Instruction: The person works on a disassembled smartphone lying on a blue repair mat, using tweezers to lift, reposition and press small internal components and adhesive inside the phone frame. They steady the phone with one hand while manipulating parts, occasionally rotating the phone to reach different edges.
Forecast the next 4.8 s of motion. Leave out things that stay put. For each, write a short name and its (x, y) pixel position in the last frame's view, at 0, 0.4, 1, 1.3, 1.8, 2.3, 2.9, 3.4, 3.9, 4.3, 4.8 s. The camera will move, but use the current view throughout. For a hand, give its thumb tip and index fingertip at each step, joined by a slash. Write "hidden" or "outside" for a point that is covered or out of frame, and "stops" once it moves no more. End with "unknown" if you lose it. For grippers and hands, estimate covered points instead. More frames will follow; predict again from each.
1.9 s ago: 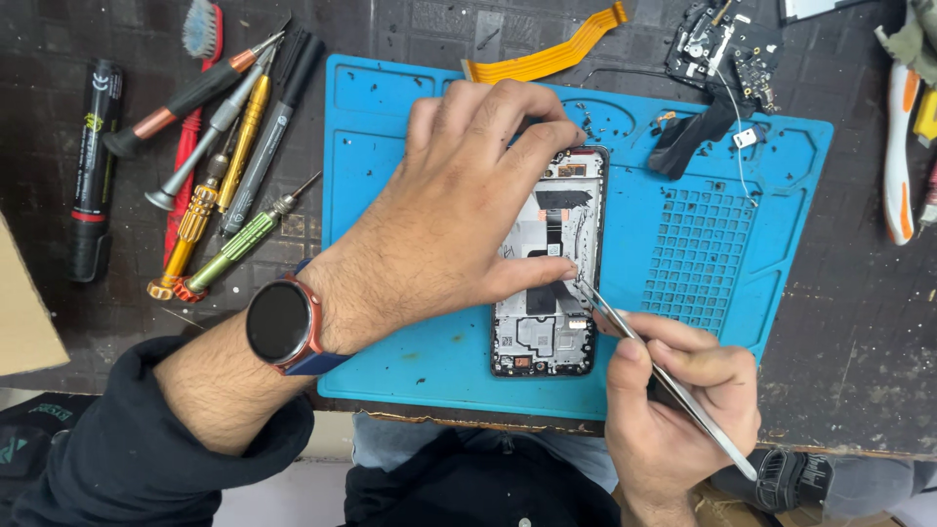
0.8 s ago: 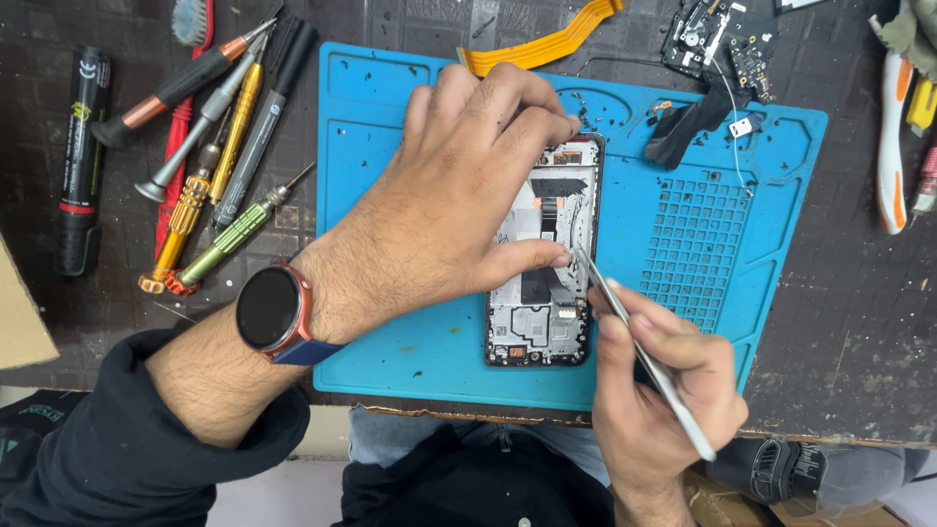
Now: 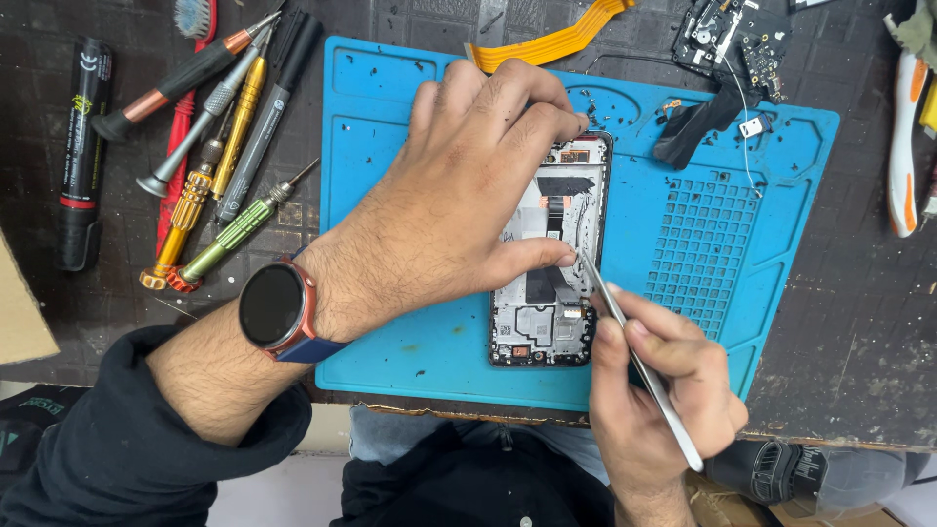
metal tweezers: (640, 362) (649, 374) (635, 365) (646, 377) (638, 368) (643, 370) (649, 371) (665, 367) (693, 363) (676, 357) (690, 362)
left hand: (563, 264)/(568, 126) (562, 263)/(566, 125) (563, 264)/(569, 125) (561, 265)/(569, 129) (565, 262)/(568, 127) (561, 266)/(565, 135) (566, 263)/(573, 125) (561, 267)/(568, 130) (560, 268)/(594, 224) (553, 275)/(585, 231) (550, 285)/(571, 254)
right hand: (606, 315)/(642, 346) (608, 322)/(649, 352) (602, 317)/(638, 348) (606, 324)/(648, 352) (600, 318)/(639, 353) (604, 318)/(643, 353) (608, 315)/(647, 354) (622, 322)/(662, 349) (647, 323)/(691, 340) (636, 317)/(670, 339) (649, 322)/(678, 343)

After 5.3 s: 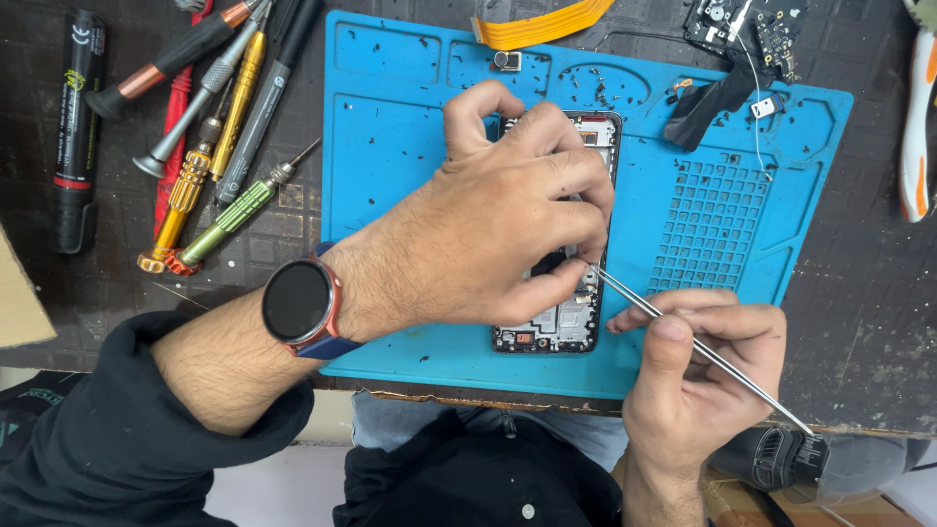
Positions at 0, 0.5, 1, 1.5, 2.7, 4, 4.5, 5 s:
metal tweezers: (703, 350) (719, 352) (720, 339) (692, 319) (656, 330) (654, 336) (650, 331) (643, 324)
left hand: (573, 273)/(568, 271) (570, 297)/(553, 288) (416, 121)/(415, 107) outside (558, 209)/(581, 114) (555, 213)/(576, 119) (555, 213)/(577, 120) (555, 222)/(579, 127)
right hand: (664, 314)/(692, 326) (698, 333)/(699, 330) (730, 328)/(721, 324) (663, 297)/(690, 295) (626, 288)/(655, 288) (622, 286)/(648, 298) (615, 283)/(643, 296) (615, 282)/(643, 295)

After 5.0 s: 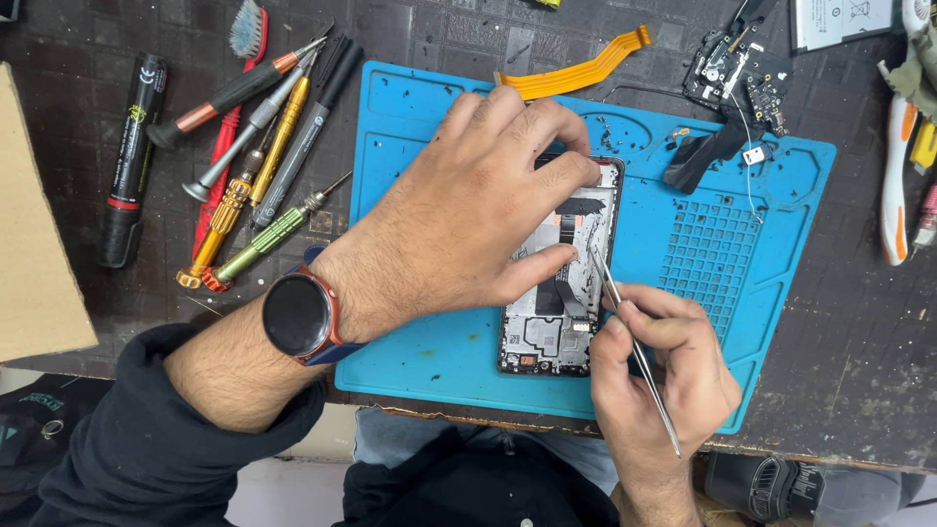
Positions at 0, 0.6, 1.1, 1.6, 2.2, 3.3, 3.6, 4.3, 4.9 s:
metal tweezers: (637, 354) (643, 358) (646, 353) (655, 356) (631, 356) (650, 360) (649, 362) (673, 373) (668, 355)
left hand: (559, 259)/(582, 180) (559, 256)/(578, 179) (558, 253)/(577, 176) (560, 253)/(575, 176) (558, 253)/(574, 176) (585, 259)/(580, 240) (590, 254)/(576, 242) (593, 241)/(592, 224) (594, 205)/(587, 195)
right hand: (612, 314)/(637, 327) (617, 314)/(640, 324) (622, 313)/(643, 318) (626, 313)/(647, 321) (606, 312)/(634, 326) (621, 315)/(648, 331) (622, 318)/(648, 328) (646, 346)/(692, 343) (644, 320)/(675, 319)

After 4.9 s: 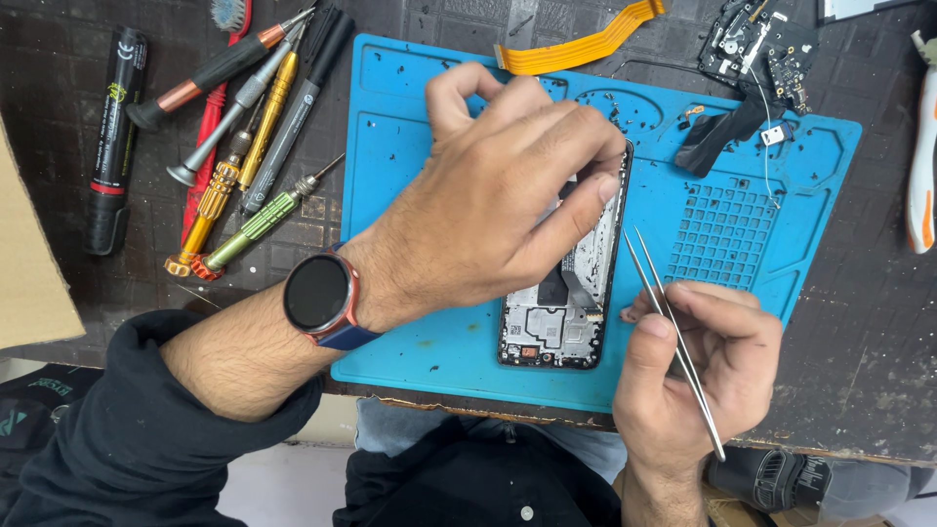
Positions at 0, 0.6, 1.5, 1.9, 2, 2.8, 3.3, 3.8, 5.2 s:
metal tweezers: (676, 346) (721, 330) (864, 111) (830, 121) (799, 127) (751, 150) (751, 139) (730, 152) (767, 144)
left hand: (600, 187)/(593, 176) outside/(363, 14) outside (590, 131)/(541, 118) (595, 159)/(550, 140) (583, 217)/(578, 186) (582, 219)/(577, 190) (578, 218)/(573, 188) (575, 227)/(589, 195)
right hand: (651, 309)/(684, 308) (699, 300)/(713, 289) (898, 113)/(841, 114) (764, 143)/(772, 127) (719, 150)/(747, 131) (673, 168)/(703, 156) (671, 168)/(696, 157) (661, 187)/(680, 163) (684, 174)/(704, 154)

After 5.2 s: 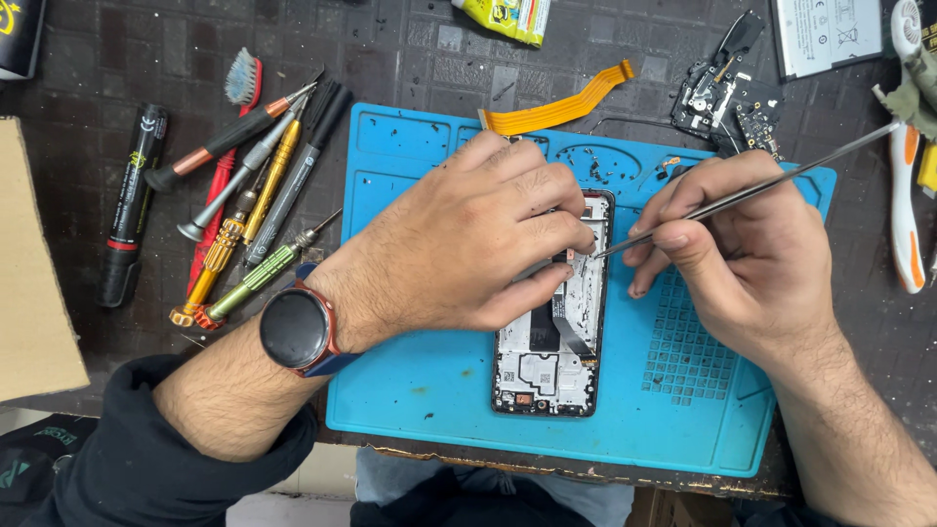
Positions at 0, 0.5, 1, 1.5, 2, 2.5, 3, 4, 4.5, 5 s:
metal tweezers: (744, 192) (747, 190) (742, 197) (766, 188) (761, 195) (771, 196) (746, 219) (653, 268) (656, 260) (657, 261)
disassembled smartphone frame: (553, 303) (553, 303) (553, 303) (553, 303) (553, 303) (553, 303) (553, 303) (563, 323) stops
left hand: (559, 276)/(571, 245) (588, 275)/(583, 248) (589, 267)/(571, 244) (592, 256)/(581, 237) (573, 238)/(560, 225) (485, 129)/(422, 166) (437, 79)/(389, 78) (501, 316)/(543, 205) stops
right hand: (665, 222)/(684, 202) (665, 223)/(685, 202) (676, 221)/(699, 193) (721, 197)/(748, 181) (697, 211)/(721, 187) (691, 214)/(712, 200) (671, 239)/(687, 215) (605, 287)/(621, 258) (607, 276)/(613, 250) (602, 275)/(611, 255)

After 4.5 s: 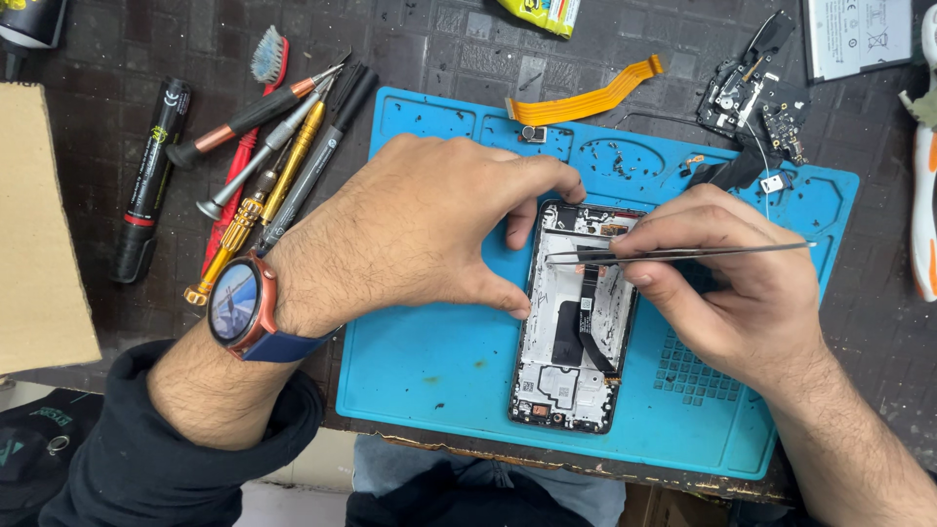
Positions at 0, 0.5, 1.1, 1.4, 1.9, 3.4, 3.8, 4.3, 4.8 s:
metal tweezers: (679, 253) (680, 254) (692, 246) (717, 238) (779, 217) (816, 196) (808, 186) (758, 203) (756, 202)
left hand: (517, 309)/(568, 195) (520, 309)/(567, 198) (520, 312)/(567, 198) (519, 312)/(565, 199) (574, 273)/(587, 207) outside (425, 8)/(402, 1) (595, 268)/(572, 237) (584, 307)/(586, 248)
right hand: (628, 268)/(635, 241) (623, 267)/(633, 247) (629, 253)/(643, 238) (656, 240)/(666, 230) (718, 224)/(727, 207) (748, 209)/(777, 197) (751, 199)/(764, 171) (694, 224)/(717, 210) (690, 222)/(714, 214)

